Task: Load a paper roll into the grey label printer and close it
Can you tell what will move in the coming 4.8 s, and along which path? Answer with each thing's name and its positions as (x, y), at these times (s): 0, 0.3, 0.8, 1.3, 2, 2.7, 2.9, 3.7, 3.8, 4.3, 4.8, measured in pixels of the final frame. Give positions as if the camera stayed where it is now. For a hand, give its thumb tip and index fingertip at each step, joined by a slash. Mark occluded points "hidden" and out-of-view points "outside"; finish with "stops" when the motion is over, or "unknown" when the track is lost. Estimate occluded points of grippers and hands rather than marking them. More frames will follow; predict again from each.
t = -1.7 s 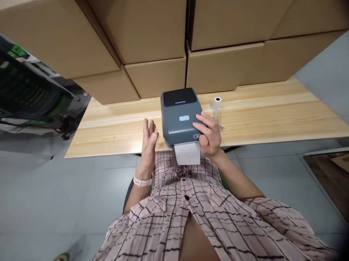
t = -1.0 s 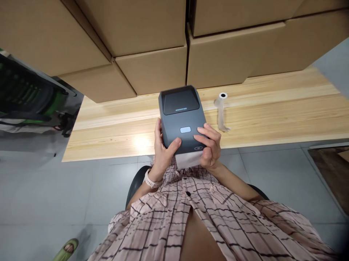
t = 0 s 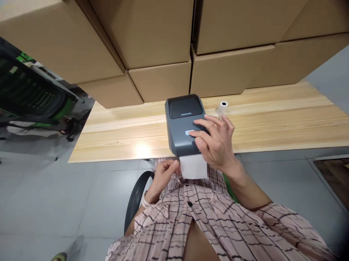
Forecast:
grey label printer: (187, 125) (187, 125) (189, 125) (190, 124) (183, 109) stops
large white label roll: hidden hidden hidden hidden (185, 121) (184, 120) (184, 121) (222, 104) (218, 105) (209, 106) (209, 106)
small white paper roll: (222, 107) (222, 107) (222, 107) (222, 107) (222, 107) (222, 107) (222, 107) hidden hidden hidden (231, 103)
left hand: (180, 159)/(179, 173) (166, 148)/(165, 141) (176, 151)/(167, 133) (163, 147)/(164, 125) (176, 123)/(164, 109) (171, 128)/(176, 117) (170, 128)/(176, 118) (170, 127)/(176, 115) stops
right hand: (195, 136)/(189, 135) (198, 135)/(192, 136) (212, 143)/(210, 124) (225, 137)/(213, 114) (207, 11)/(190, 34) (181, 115)/(177, 111) (178, 128)/(173, 113) (219, 112)/(212, 88) (215, 112)/(208, 90) (219, 104)/(214, 89) (226, 108)/(220, 102)

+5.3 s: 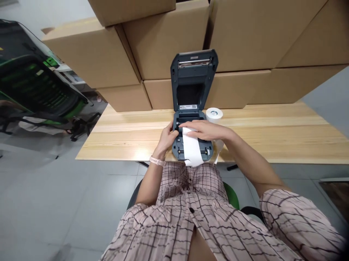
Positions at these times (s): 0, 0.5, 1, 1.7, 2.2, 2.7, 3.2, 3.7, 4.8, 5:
grey label printer: (191, 117) (191, 116) (191, 115) (191, 115) (191, 115) (192, 114) (193, 126) (191, 131) stops
left hand: (178, 133)/(181, 121) (179, 131)/(180, 119) (182, 129)/(179, 119) (183, 128)/(176, 114) (183, 128)/(175, 114) (195, 159)/(196, 147) (166, 156)/(164, 140) (185, 141)/(177, 127) (199, 165)/(194, 177) (173, 155)/(175, 171)
right hand: (186, 133)/(177, 127) (188, 142)/(181, 141) (191, 153)/(183, 148) (192, 154)/(184, 149) (193, 154)/(185, 150) (233, 83)/(229, 72) (227, 111)/(208, 95) (209, 146)/(200, 132) (202, 145)/(193, 139) (197, 143)/(191, 140)

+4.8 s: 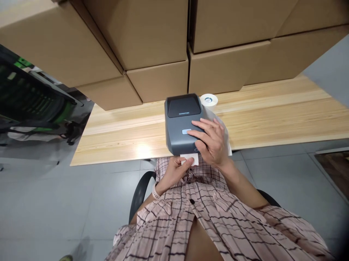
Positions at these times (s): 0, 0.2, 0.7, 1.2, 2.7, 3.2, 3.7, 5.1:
grey label printer: (185, 124) (184, 125) (187, 122) (183, 111) (183, 108) (182, 109) (182, 108) (183, 106)
large white label roll: (208, 102) (208, 102) (208, 102) (208, 102) (208, 102) (208, 102) (208, 102) (183, 120)
small white paper roll: (184, 127) (184, 127) (184, 127) (184, 127) (272, 120) (233, 113) (230, 115) (230, 115)
left hand: (195, 159)/(192, 172) (168, 152)/(172, 167) (157, 132)/(158, 122) (174, 123)/(168, 112) (170, 126)/(169, 110) (170, 125)/(170, 111) (172, 125)/(169, 108) (168, 127)/(171, 111)
right hand: (197, 139)/(187, 134) (191, 138)/(185, 134) (207, 144)/(205, 113) outside/(183, 5) (264, 122)/(252, 116) (228, 118)/(226, 109) (216, 111)/(210, 91) (177, 131)/(175, 120)

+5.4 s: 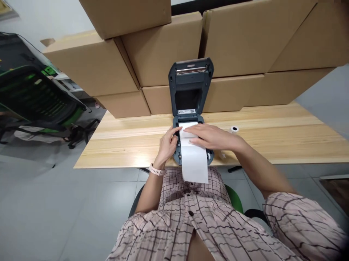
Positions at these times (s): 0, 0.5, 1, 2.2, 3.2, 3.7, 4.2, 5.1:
grey label printer: (190, 120) (190, 120) (190, 119) (192, 122) (192, 136) stops
left hand: (174, 137)/(181, 128) (175, 136)/(182, 129) (176, 135)/(182, 129) (189, 162)/(168, 141) (185, 146)/(176, 132) (185, 146)/(177, 132) (195, 179)/(193, 181) (183, 156)/(173, 140)
right hand: (189, 142)/(182, 134) (189, 164)/(181, 152) (189, 166)/(182, 154) (228, 65)/(204, 60) (206, 149)/(214, 132) (206, 150)/(212, 133) (206, 150)/(212, 132) (190, 156)/(189, 145)

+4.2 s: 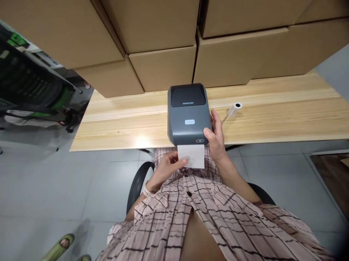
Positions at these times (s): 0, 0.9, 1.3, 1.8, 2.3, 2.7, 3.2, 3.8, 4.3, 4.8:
grey label printer: (189, 115) (188, 113) (188, 115) (188, 115) (189, 113) (188, 105) (186, 97) stops
large white label roll: (186, 110) (186, 110) (186, 110) (186, 110) (186, 110) (186, 110) (186, 110) (185, 108) (195, 100) (217, 88)
left hand: (189, 159)/(188, 161) (177, 137)/(167, 119) (176, 139)/(166, 122) (173, 140)/(166, 122) (164, 139)/(163, 120) (165, 103)/(161, 91) (171, 116)/(170, 105) stops
right hand: (203, 129)/(211, 109) (185, 137)/(183, 125) (213, 135)/(211, 113) (213, 134)/(214, 116) (219, 134)/(212, 115) (216, 86)/(226, 43) (199, 42)/outside (179, 114)/(173, 99) (204, 115)/(177, 89) (212, 95)/(210, 76)

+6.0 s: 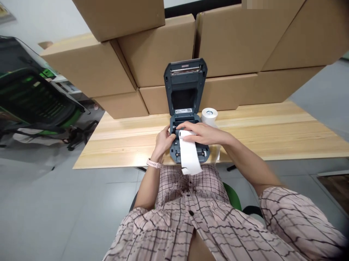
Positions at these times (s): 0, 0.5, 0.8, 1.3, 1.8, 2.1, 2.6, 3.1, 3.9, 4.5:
grey label printer: (187, 120) (186, 120) (186, 121) (187, 119) (186, 119) (186, 119) (186, 118) (186, 118) (187, 122) (188, 135)
left hand: (173, 136)/(174, 126) (174, 136)/(172, 125) (174, 135)/(172, 125) (176, 134)/(173, 125) (178, 133)/(173, 125) (178, 133)/(173, 125) (185, 141)/(185, 131) (188, 150)/(188, 135) (186, 164)/(194, 159) (181, 144)/(168, 130)
right hand: (183, 139)/(176, 130) (185, 144)/(178, 138) (187, 158)/(179, 146) (187, 164)/(181, 151) (191, 156)/(180, 152) (191, 157)/(180, 153) (191, 157)/(180, 154) (199, 168)/(188, 162) (224, 67)/(199, 67) (203, 147)/(197, 139)

